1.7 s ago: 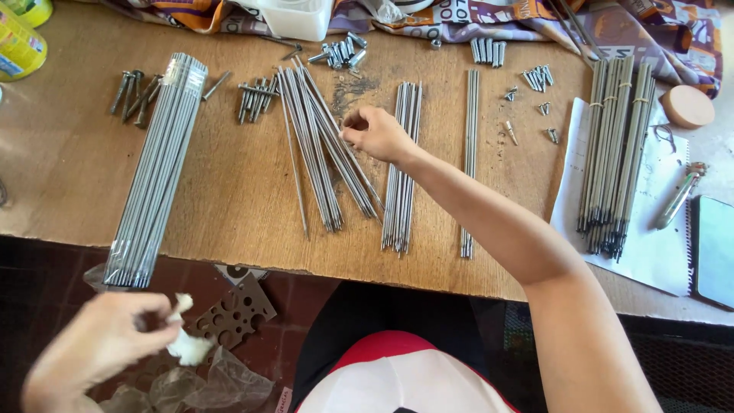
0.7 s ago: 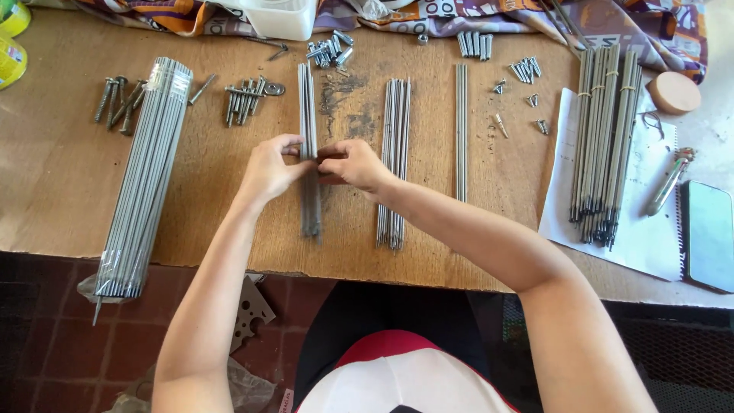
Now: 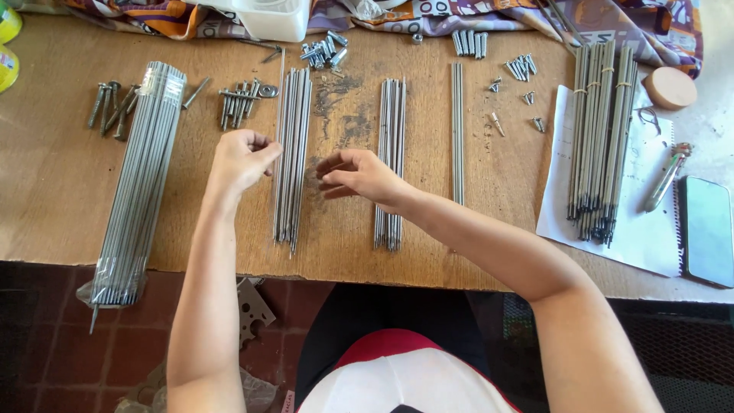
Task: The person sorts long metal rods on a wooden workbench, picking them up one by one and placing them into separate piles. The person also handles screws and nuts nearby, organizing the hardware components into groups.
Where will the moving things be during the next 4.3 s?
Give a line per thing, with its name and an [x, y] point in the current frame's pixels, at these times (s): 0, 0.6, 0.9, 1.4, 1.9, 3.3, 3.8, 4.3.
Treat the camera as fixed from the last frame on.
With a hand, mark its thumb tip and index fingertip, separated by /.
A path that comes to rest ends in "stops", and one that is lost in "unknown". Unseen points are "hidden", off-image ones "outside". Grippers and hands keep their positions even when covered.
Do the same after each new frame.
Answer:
long metal rod: [279, 143] [394, 148] [400, 153] hidden hidden hidden hidden hidden
long metal rod: hidden hidden hidden [276, 158] [276, 139] [395, 143] [403, 154] [394, 158]
long metal rod: hidden hidden hidden hidden hidden [356, 139] [343, 155] [348, 159]
left hand: [284, 151]/[280, 155] [317, 111]/[311, 111] [284, 119]/[277, 122] [286, 128]/[280, 136] [276, 104]/[274, 115] [347, 102]/[344, 119] [336, 93]/[333, 113] [340, 100]/[338, 115]
right hand: [325, 178]/[317, 170] [392, 155]/[393, 155] [396, 150]/[399, 154] [394, 159]/[397, 159] [395, 156]/[396, 156] [389, 164]/[384, 164] [400, 149]/[402, 150] [393, 153]/[399, 154]

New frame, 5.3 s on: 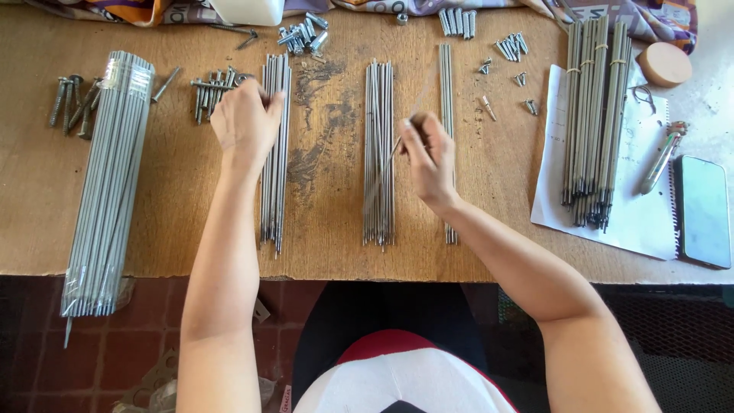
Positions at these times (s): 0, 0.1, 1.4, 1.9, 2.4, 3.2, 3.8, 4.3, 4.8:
long metal rod: [400, 140] [398, 122] hidden hidden hidden hidden hidden hidden hidden
long metal rod: hidden hidden [329, 141] [362, 144] [387, 151] hidden hidden hidden hidden
long metal rod: hidden hidden hidden hidden hidden hidden [327, 134] [355, 149] [385, 153]
long metal rod: hidden hidden hidden hidden hidden hidden [325, 131] [353, 138] [340, 149]
left hand: [283, 94]/[268, 106] [285, 108]/[269, 119] [324, 99]/[330, 111] [358, 121]/[360, 135] [293, 121]/[270, 124] [282, 121]/[270, 123] [322, 94]/[327, 102] [342, 102]/[347, 112] [345, 125]/[343, 131]
right hand: [406, 126]/[403, 134] [394, 132]/[395, 143] [368, 155]/[371, 170] [362, 170]/[364, 185] [382, 151]/[396, 166] [383, 152]/[394, 168] [369, 162]/[373, 179] [361, 174]/[363, 190] [384, 151]/[393, 163]

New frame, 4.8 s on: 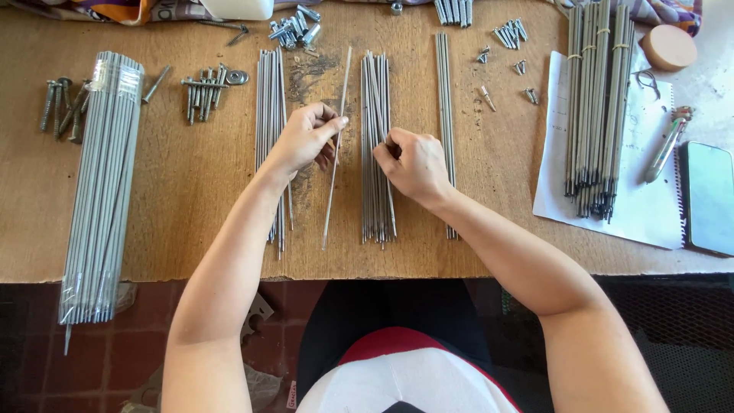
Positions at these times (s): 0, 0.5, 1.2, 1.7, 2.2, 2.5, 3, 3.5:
long metal rod: [337, 147] [339, 146] [360, 145] hidden hidden hidden hidden hidden
small bunch of metal rods: hidden hidden hidden hidden hidden [253, 152] [249, 147] [259, 121]
left hand: [341, 122]/[339, 128] [345, 122]/[342, 129] [357, 131]/[352, 130] [359, 149]/[365, 142] [265, 115]/[251, 110] [260, 125]/[246, 127] [258, 121]/[246, 123] [261, 78]/[276, 85]
right hand: [381, 148]/[391, 160] [374, 148]/[389, 161] [378, 139]/[388, 158] [376, 144]/[386, 137] [376, 142]/[381, 138] [376, 142]/[379, 141] [377, 143]/[378, 144] [367, 151]/[367, 147]

